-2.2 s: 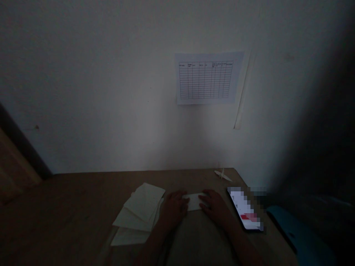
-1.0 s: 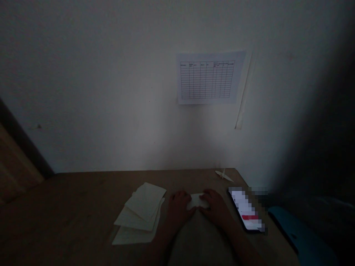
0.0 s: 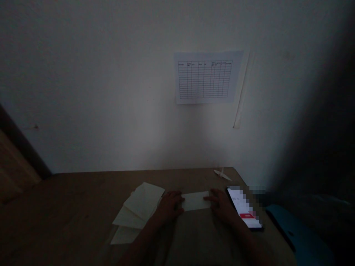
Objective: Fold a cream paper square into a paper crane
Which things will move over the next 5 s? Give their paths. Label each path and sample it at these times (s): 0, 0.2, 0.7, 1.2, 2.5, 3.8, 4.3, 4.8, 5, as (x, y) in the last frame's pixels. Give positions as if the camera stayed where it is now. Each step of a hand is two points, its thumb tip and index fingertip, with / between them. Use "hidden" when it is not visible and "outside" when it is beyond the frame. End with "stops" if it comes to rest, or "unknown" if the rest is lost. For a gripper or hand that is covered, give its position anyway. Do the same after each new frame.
left hand: (180, 212)/(184, 200) (181, 211)/(184, 200) (185, 213)/(186, 206) (191, 214)/(191, 215) (197, 211)/(197, 192) (196, 210)/(197, 192) unknown
right hand: (214, 207)/(206, 198) (215, 206)/(206, 199) (208, 204)/(204, 198) (203, 192)/(198, 189) (201, 199)/(201, 195) (200, 196)/(198, 194) (201, 213)/(198, 211) (202, 219)/(200, 215) (208, 206)/(200, 197)

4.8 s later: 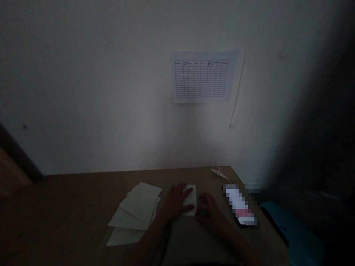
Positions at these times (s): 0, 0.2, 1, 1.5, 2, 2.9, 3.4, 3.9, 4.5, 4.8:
left hand: (193, 209)/(192, 189) (193, 209)/(187, 192) (190, 209)/(189, 194) (188, 202)/(188, 196) (189, 207)/(187, 194) (186, 203)/(187, 195) (189, 210)/(190, 199) stops
right hand: (200, 217)/(197, 214) (205, 205)/(197, 196) (201, 204)/(197, 197) (198, 208)/(195, 197) (198, 208)/(193, 197) (202, 199)/(200, 195) (201, 199)/(201, 198) (201, 198)/(201, 198) (203, 202)/(202, 202) (200, 199)/(201, 200)

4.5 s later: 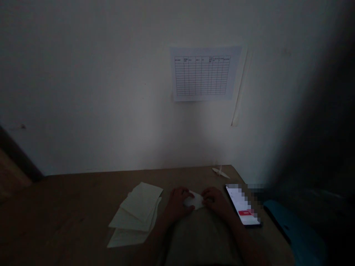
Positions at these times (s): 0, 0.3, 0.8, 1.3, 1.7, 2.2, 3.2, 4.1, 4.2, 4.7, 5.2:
right hand: (204, 201)/(203, 201) (202, 198)/(202, 199) (201, 197)/(201, 198) (202, 197)/(202, 198) (201, 196)/(202, 197) (202, 197)/(202, 196) (200, 206)/(198, 208) (213, 203)/(212, 204) (213, 202)/(212, 203) (209, 192)/(209, 193) (205, 201)/(205, 189)

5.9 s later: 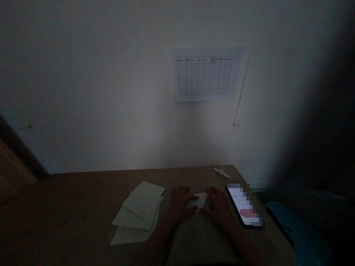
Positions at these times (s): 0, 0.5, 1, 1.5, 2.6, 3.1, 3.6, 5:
folded cream paper square: (198, 201) (198, 201) (198, 201) (198, 201) (198, 201) (198, 201) (197, 200) (194, 195)
left hand: (197, 209)/(197, 198) (196, 210)/(198, 198) (196, 209)/(197, 197) (197, 209)/(197, 198) (196, 209)/(197, 196) (196, 209)/(197, 196) (195, 206)/(196, 193) (187, 204)/(189, 197)
right hand: (204, 209)/(207, 192) (210, 194)/(208, 191) (209, 202)/(207, 191) (206, 208)/(207, 191) (209, 193)/(209, 190) (213, 190)/(209, 189) (206, 199)/(200, 194) (205, 202)/(199, 196)

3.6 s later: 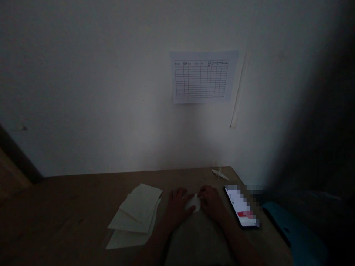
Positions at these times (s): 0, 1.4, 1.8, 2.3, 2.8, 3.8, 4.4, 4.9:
folded cream paper square: (195, 202) (192, 197) (192, 196) (192, 193) (195, 194) (193, 196) (192, 195) (195, 198)
left hand: (193, 208)/(194, 195) (185, 206)/(187, 200) (191, 208)/(192, 203) (187, 200)/(190, 201) (185, 193)/(187, 193) (189, 202)/(190, 192) (187, 200)/(188, 192) (192, 209)/(191, 199)
right hand: (204, 201)/(198, 196) (203, 204)/(198, 198) (202, 207)/(197, 199) (204, 199)/(200, 196) (200, 200)/(197, 197) (199, 205)/(196, 195) (203, 201)/(199, 196) (203, 197)/(203, 195)

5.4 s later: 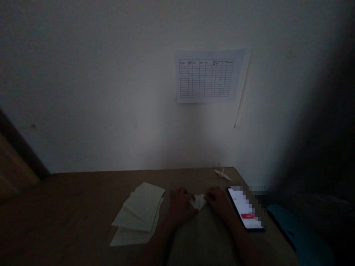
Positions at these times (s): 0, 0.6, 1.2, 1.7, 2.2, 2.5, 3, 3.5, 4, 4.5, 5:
right hand: (206, 196)/(207, 198) (204, 195)/(203, 196) (202, 193)/(201, 194) (202, 193)/(201, 194) (203, 193)/(202, 194) (202, 193)/(201, 194) (202, 194)/(201, 193) (201, 204)/(203, 194) (204, 202)/(203, 192) (210, 194)/(205, 189) (214, 195)/(205, 190)

